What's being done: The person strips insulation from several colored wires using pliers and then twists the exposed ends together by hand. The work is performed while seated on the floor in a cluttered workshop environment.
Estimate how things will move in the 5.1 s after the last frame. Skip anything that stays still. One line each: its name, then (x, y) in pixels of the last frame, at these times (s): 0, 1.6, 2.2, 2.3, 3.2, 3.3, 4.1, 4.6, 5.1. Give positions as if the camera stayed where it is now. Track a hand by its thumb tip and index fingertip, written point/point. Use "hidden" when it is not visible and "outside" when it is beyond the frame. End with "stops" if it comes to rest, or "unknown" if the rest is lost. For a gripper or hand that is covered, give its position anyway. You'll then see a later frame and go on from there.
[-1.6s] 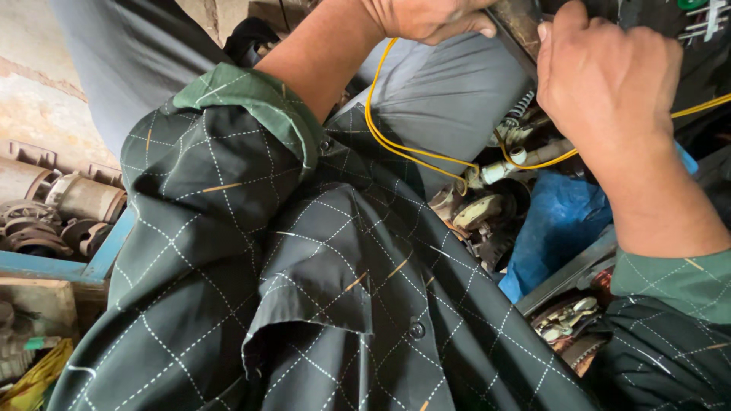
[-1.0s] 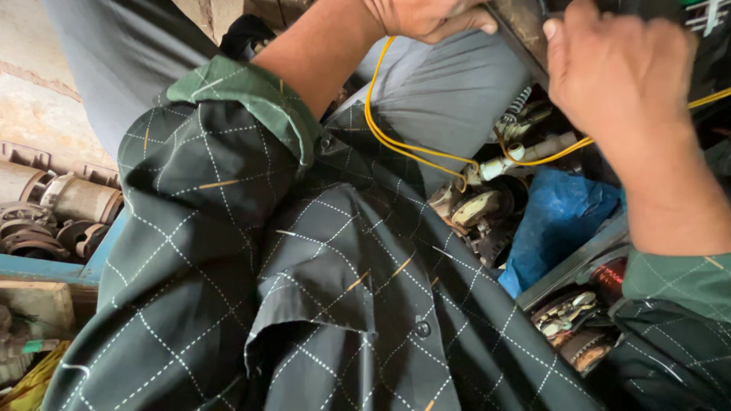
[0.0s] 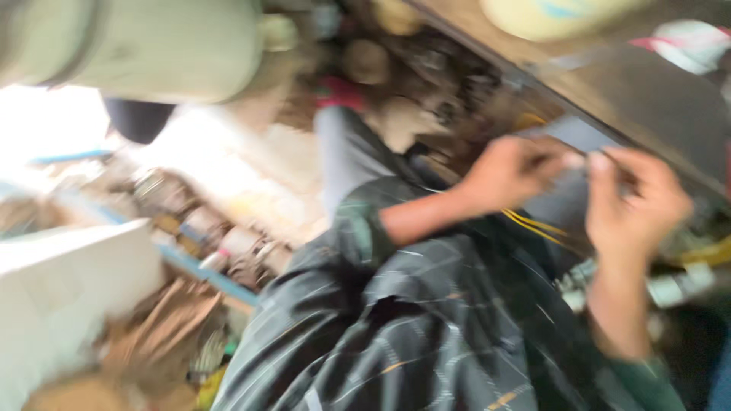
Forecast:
gray cable with colored inner wires: (583, 163) (485, 161) (534, 208) (544, 212) (547, 207) (546, 207) (542, 208) (545, 192) (516, 185)
left hand: (574, 168)/(576, 156) (490, 115)/(494, 122) (539, 187)/(555, 182) (529, 211)/(553, 192) (537, 219)/(559, 189) (536, 222)/(559, 191) (527, 224)/(554, 196) (514, 211)/(544, 200) (500, 186)/(527, 181)
right hand: (599, 160)/(613, 162) (482, 193)/(492, 205) (565, 247)/(549, 262) (582, 249)/(559, 264) (581, 252)/(564, 253) (581, 255)/(568, 254) (543, 232)/(544, 232) (529, 210)/(523, 224) (524, 205)/(523, 230)

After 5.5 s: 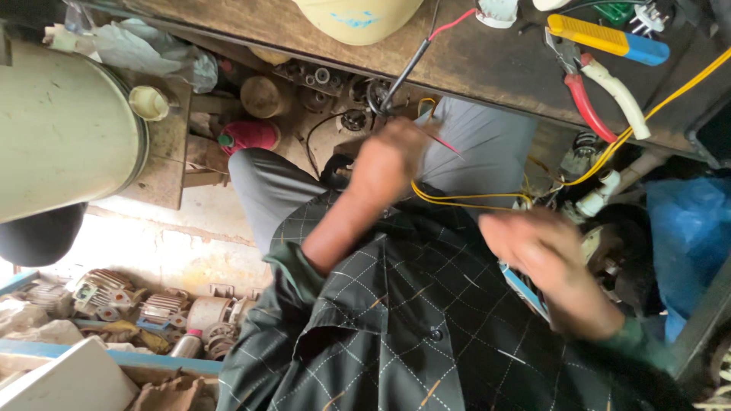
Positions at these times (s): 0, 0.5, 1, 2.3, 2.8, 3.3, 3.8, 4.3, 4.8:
gray cable with colored inner wires: (428, 135) (463, 154) (464, 172) (458, 148) (441, 139) (451, 133) (462, 137) (462, 142) (454, 135)
pliers with red and white handles: (588, 80) (588, 80) (588, 80) (588, 80) (588, 76) (566, 135) (489, 169) (494, 163) (477, 166)
left hand: (425, 148)/(447, 125) (461, 169)/(477, 145) (462, 184)/(467, 167) (465, 162)/(463, 155) (444, 152)/(443, 146) (454, 146)/(457, 135) (469, 146)/(469, 130) (474, 147)/(472, 132) (482, 149)/(436, 141)
right hand: (514, 239)/(517, 244) (471, 207)/(491, 185) (472, 177)/(477, 171) (486, 160)/(490, 144) (582, 114)/(608, 106) (580, 166)/(560, 151) (473, 201)/(467, 171) (475, 192)/(481, 182) (492, 197)/(465, 193)

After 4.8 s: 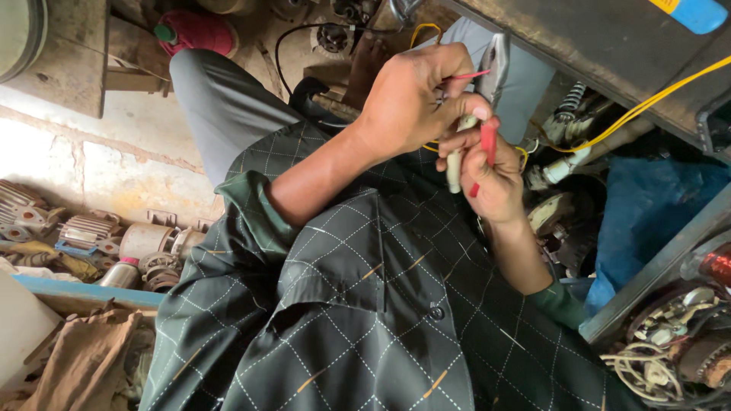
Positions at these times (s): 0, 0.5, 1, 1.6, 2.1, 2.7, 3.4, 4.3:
gray cable with colored inner wires: (459, 78) (456, 107) (462, 113) (462, 78) (456, 82) (482, 90) (469, 78) hidden
pliers with red and white handles: (482, 120) (560, 97) (560, 102) (552, 116) (501, 131) (524, 149) (497, 127) (500, 128)
left hand: (487, 100)/(438, 82) (462, 118)/(452, 105) (463, 127)/(464, 106) (460, 92)/(464, 82) (445, 104)/(468, 74) (474, 110)/(481, 91) (478, 109)/(482, 93) (512, 113)/(489, 74)
right hand: (486, 156)/(455, 148) (478, 128)/(490, 114) (480, 131)/(490, 118) (506, 153)/(499, 127) (470, 169)/(467, 124) (480, 170)/(497, 134) (465, 150)/(493, 114) (514, 130)/(496, 118)

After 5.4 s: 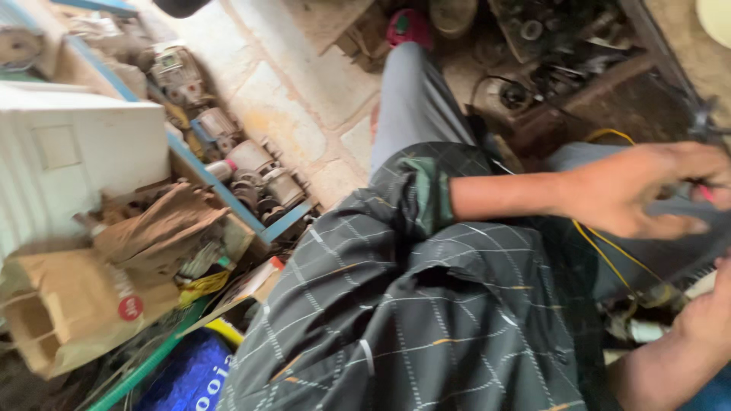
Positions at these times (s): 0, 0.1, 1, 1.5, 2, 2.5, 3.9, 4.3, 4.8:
gray cable with colored inner wires: (702, 192) (693, 201) (675, 211) (679, 218) (665, 221) hidden (694, 223) (695, 224) (658, 215)
pliers with red and white handles: outside outside (668, 267) (666, 270) (652, 262) (666, 259) (659, 270) (669, 269) (653, 256)
left hand: (693, 230)/(720, 197) (669, 233)/(716, 206) (671, 224)/(684, 218) (670, 222)/(680, 221) (650, 249)/(661, 230) (654, 225)/(602, 186) (676, 242)/(694, 231) (679, 252)/(687, 236) (649, 258)/(640, 216)
right hand: outside/(717, 232) outside (642, 299)/(642, 254) (628, 293)/(647, 266) (611, 282)/(629, 262) (622, 283)/(614, 243) (623, 296)/(631, 256) (624, 289)/(629, 265) (624, 291)/(603, 256)

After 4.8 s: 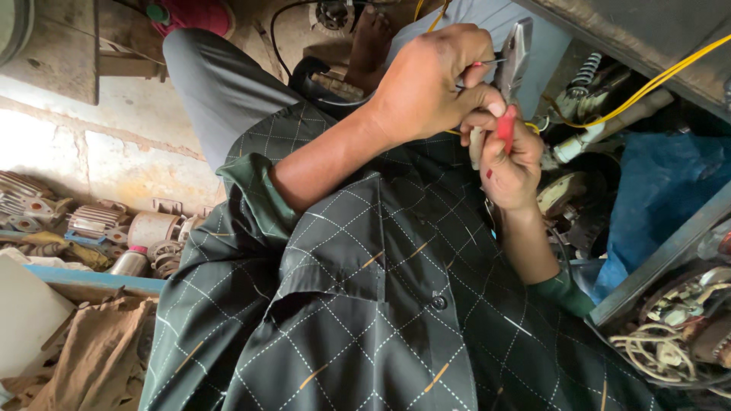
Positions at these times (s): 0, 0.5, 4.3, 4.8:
gray cable with colored inner wires: (480, 63) (471, 48) outside outside
pliers with red and white handles: (503, 100) (591, 53) outside outside
left hand: (497, 106)/(467, 73) (491, 82)/(470, 58) (469, 57)/outside (397, 97)/(393, 53)
right hand: (495, 148)/(471, 124) (540, 81)/(555, 54) (664, 37)/(683, 46) unknown

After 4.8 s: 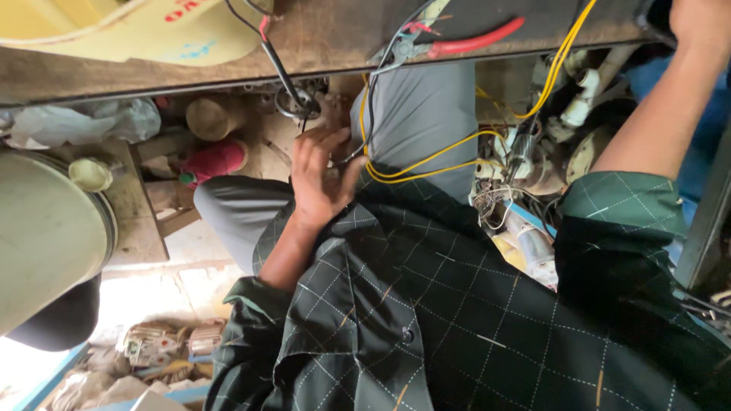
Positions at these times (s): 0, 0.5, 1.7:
long yellow twin wire: (485, 143) (479, 141) (592, 214)
left hand: (366, 157)/(343, 130) (387, 189)/(381, 169) (512, 207)/(510, 169)

